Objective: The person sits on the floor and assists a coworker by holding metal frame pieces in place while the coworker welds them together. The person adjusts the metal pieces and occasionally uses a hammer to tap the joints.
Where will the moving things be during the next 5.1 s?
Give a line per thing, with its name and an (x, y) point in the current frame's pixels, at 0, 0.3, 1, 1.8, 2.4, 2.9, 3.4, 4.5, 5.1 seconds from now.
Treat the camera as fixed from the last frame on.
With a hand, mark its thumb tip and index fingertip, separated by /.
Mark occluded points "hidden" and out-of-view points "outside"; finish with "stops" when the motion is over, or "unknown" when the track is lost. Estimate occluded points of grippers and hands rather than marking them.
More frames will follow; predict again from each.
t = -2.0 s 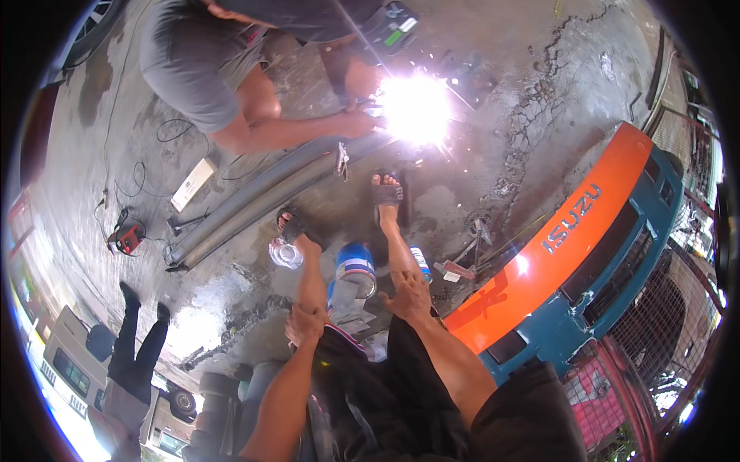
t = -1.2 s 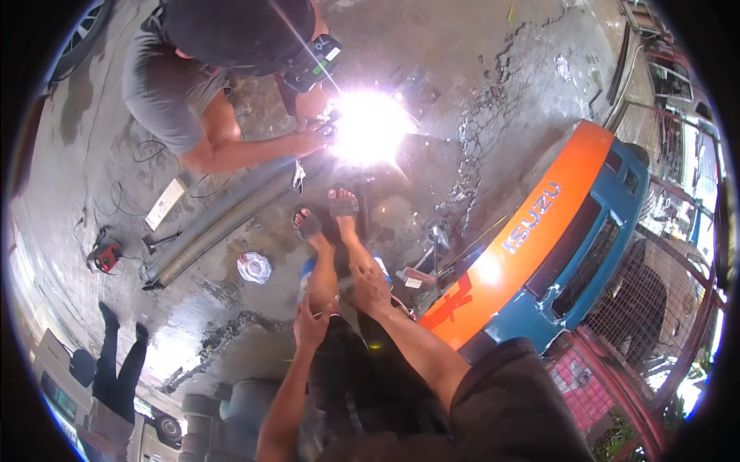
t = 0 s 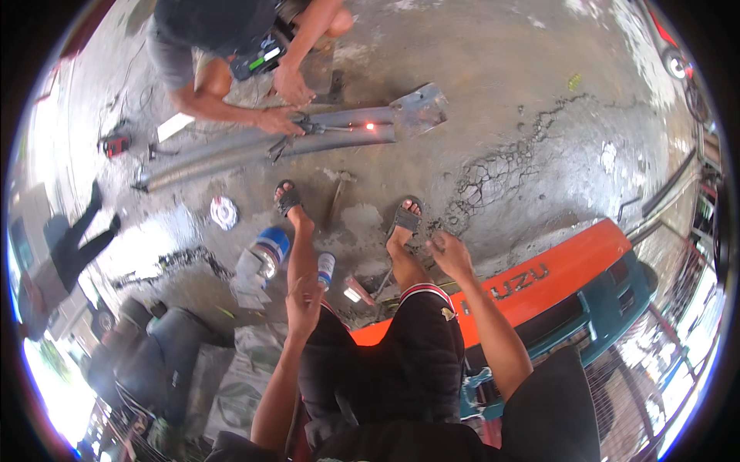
left hand: (319, 286)/(313, 276) (340, 306)/(332, 298) (378, 307)/(371, 300) (418, 170)/(412, 154) (427, 164)/(421, 150) (417, 154)/(420, 140) (408, 156)/(409, 146) (426, 147)/(421, 135) (433, 177)/(428, 165)
right hand: (427, 244)/(436, 237) (446, 274)/(453, 272) (429, 233)/(436, 227) (418, 111)/(416, 99) (415, 108)/(413, 98) stops

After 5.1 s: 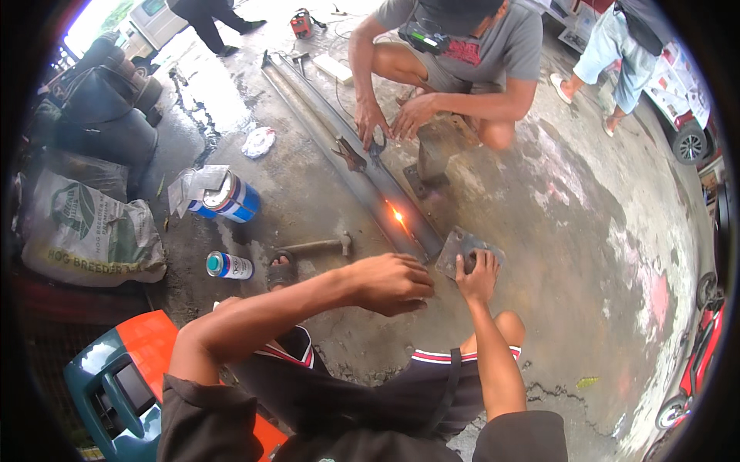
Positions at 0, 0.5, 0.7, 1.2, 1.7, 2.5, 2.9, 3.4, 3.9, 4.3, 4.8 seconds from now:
left hand: (418, 309)/(428, 293) (390, 270)/(417, 241) (379, 259)/(407, 235) (385, 264)/(403, 246) (385, 262)/(400, 249) (378, 255)/(394, 241) (381, 254)/(393, 241) (374, 251)/(388, 236) (364, 248)/(378, 234) (373, 252)/(392, 237) (387, 251)/(403, 236)
right hand: (459, 258)/(473, 253) (454, 259)/(468, 253) (444, 248)/(457, 242) (454, 254)/(464, 249) stops

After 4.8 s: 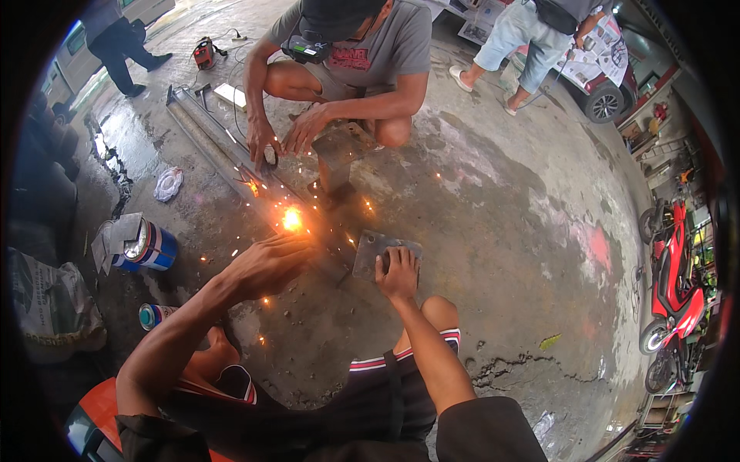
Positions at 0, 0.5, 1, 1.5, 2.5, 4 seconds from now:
left hand: (302, 270)/(314, 251) (301, 269)/(313, 250) (298, 267)/(311, 249) (285, 273)/(298, 253) (305, 269)/(315, 252) (111, 387)/(120, 367)
right hand: (379, 258)/(387, 254) (379, 258)/(387, 254) (380, 258)/(387, 254) (377, 257)/(387, 251) (379, 259)/(388, 251) (459, 412)/(470, 398)

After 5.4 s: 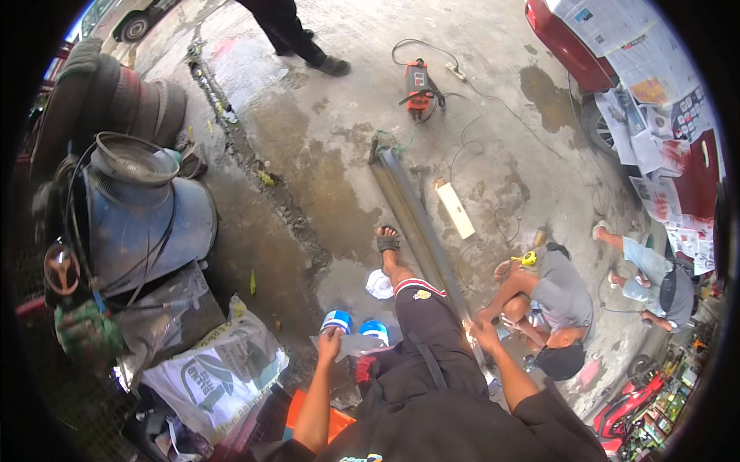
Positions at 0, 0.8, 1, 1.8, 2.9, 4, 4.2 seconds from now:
left hand: (336, 328)/(335, 326) (284, 177)/(282, 181) (315, 97)/(312, 100) (404, 230)/(408, 230) (400, 212)/(407, 209) (402, 211)/(408, 207) (408, 222)/(413, 220)
right hand: (469, 325)/(472, 323) (418, 308)/(415, 311) (353, 321)/(351, 327) (411, 247)/(417, 250) (464, 312)/(466, 314) (468, 311)/(469, 311) (464, 306)/(464, 308)

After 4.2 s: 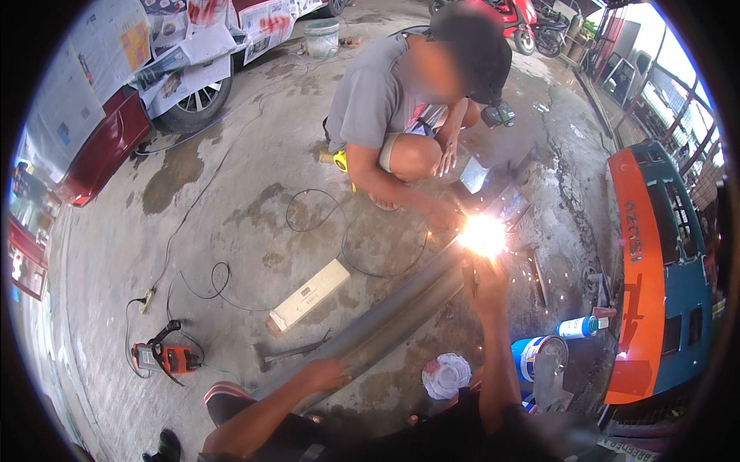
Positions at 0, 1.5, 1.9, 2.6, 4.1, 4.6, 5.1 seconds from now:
left hand: (350, 379)/(346, 366) (363, 376)/(362, 362) (365, 377)/(364, 362) (364, 375)/(362, 359) (359, 379)/(359, 365) (411, 374)/(417, 357) (400, 398)/(405, 383)
right hand: (467, 262)/(469, 260) (451, 285)/(455, 275) (441, 290)/(445, 277) (448, 285)/(452, 272) (433, 289)/(437, 281) (526, 248)/(532, 247) (513, 220)/(506, 223)

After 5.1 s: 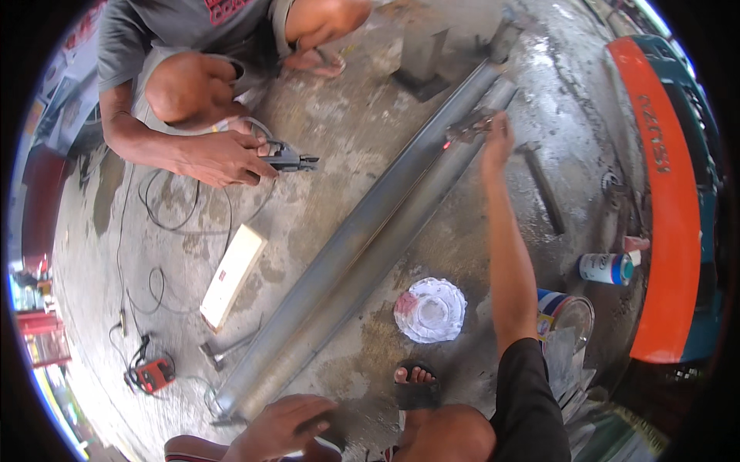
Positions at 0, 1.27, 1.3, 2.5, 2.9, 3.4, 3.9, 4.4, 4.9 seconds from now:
metal locking pliers clamp: (469, 129) (362, 287) (358, 295) (343, 306) (335, 292) (336, 292) (336, 291) (338, 296) (351, 306)
left hand: (329, 428)/(336, 405) (425, 264)/(363, 226) (415, 262)/(359, 224) (328, 309)/(347, 266) (334, 309)/(343, 254) (354, 319)/(304, 258) (367, 280)/(350, 273) (382, 285)/(359, 263) (380, 279)/(349, 247)
right hand: (498, 110)/(488, 116) (496, 251)/(478, 277) (489, 257)/(471, 284) (400, 288)/(402, 309) (356, 275)/(364, 281) (342, 301)/(323, 271) (334, 288)/(331, 280) (372, 295)/(374, 297) (352, 270)/(339, 261)

